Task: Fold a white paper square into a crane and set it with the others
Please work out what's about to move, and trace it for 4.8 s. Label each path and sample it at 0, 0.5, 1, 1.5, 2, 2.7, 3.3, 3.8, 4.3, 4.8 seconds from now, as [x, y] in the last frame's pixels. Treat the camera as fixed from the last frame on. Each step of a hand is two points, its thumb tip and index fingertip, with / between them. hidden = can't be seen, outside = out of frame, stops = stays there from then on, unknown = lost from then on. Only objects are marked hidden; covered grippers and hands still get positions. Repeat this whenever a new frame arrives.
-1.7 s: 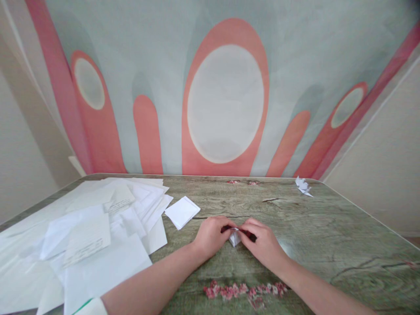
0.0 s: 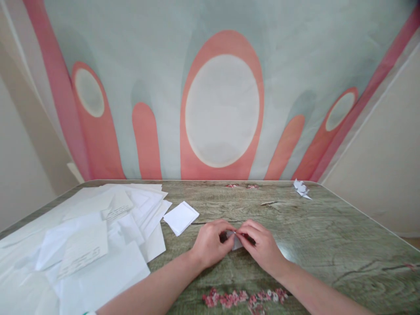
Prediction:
left hand: [232, 237]/[239, 234] [235, 235]/[237, 235] [235, 233]/[237, 235] [236, 234]/[237, 236] [236, 242]/[239, 235] [233, 239]/[239, 236] [231, 241]/[240, 239] [234, 241]/[240, 241] [235, 248]/[239, 241] [232, 252]/[240, 242]
right hand: [239, 235]/[237, 238] [241, 235]/[237, 237] [241, 234]/[237, 237] [241, 235]/[237, 236] [242, 236]/[236, 236] [242, 236]/[239, 238] [246, 246]/[239, 246] [247, 248]/[240, 244] [249, 253]/[237, 248] [251, 250]/[240, 250]

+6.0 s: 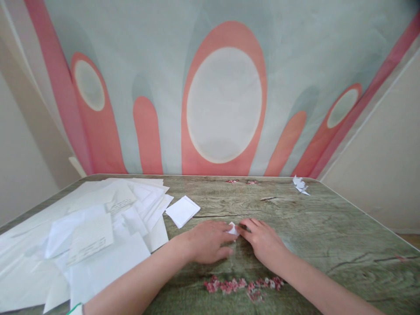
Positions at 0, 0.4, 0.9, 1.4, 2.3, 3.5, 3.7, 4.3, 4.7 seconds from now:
left hand: [234, 252]/[239, 241] [234, 239]/[240, 227] [228, 235]/[240, 217] [225, 235]/[237, 217] [225, 239]/[238, 220] [231, 236]/[234, 222] [231, 235]/[234, 224] [231, 237]/[236, 226] [236, 244]/[235, 226]
right hand: [247, 235]/[236, 229] [248, 236]/[236, 230] [257, 252]/[231, 239] [254, 252]/[231, 241] [246, 246]/[229, 238] [243, 235]/[236, 233] [243, 235]/[236, 232] [240, 231]/[237, 231] [239, 231]/[233, 232]

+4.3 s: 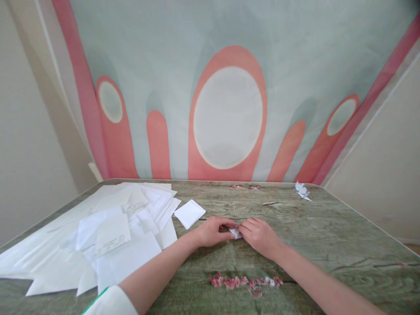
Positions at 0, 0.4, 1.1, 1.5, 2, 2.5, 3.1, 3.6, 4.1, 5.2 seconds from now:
left hand: [234, 236]/[239, 227] [239, 243]/[238, 227] [231, 235]/[238, 233] [229, 235]/[236, 234] [230, 234]/[233, 229] [227, 231]/[232, 230] [228, 230]/[234, 228] [229, 228]/[235, 228] [231, 230]/[237, 230] [233, 228]/[236, 231]

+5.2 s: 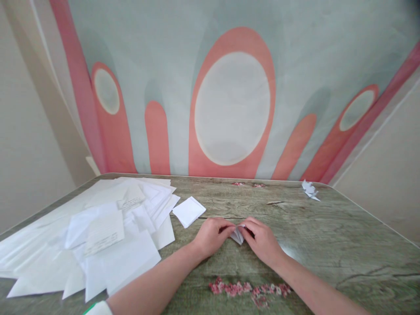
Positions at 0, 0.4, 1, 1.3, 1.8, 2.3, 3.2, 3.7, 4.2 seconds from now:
right hand: [242, 229]/[239, 233] [241, 229]/[239, 234] [241, 229]/[238, 233] [241, 230]/[238, 233] [242, 232]/[238, 235] [242, 237]/[238, 233] [241, 235]/[239, 234] [244, 239]/[245, 230] [241, 241]/[244, 244]

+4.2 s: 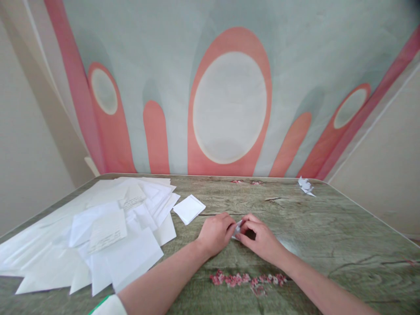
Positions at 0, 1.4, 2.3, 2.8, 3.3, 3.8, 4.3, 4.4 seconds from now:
right hand: [240, 235]/[243, 238] [238, 233]/[244, 232] [238, 228]/[235, 229] [238, 228]/[237, 230] [239, 228]/[235, 231] [241, 228]/[237, 229] stops

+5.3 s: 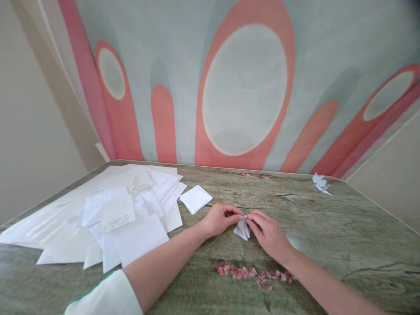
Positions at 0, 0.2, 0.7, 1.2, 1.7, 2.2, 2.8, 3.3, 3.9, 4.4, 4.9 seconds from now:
left hand: [244, 218]/[244, 219] [244, 218]/[244, 220] [239, 223]/[242, 223] [236, 223]/[241, 219] [236, 225]/[241, 223] [240, 225]/[237, 227] [238, 227]/[238, 226] [234, 225]/[242, 226] [230, 221]/[243, 223] stops
right hand: [250, 221]/[245, 224] [249, 221]/[244, 224] [249, 222]/[244, 224] [248, 223]/[245, 224] [249, 225]/[243, 225] [250, 228]/[243, 226] [252, 230]/[242, 228] [249, 231]/[240, 228] [249, 233]/[238, 228] [250, 236]/[238, 229] [256, 247]/[241, 239]

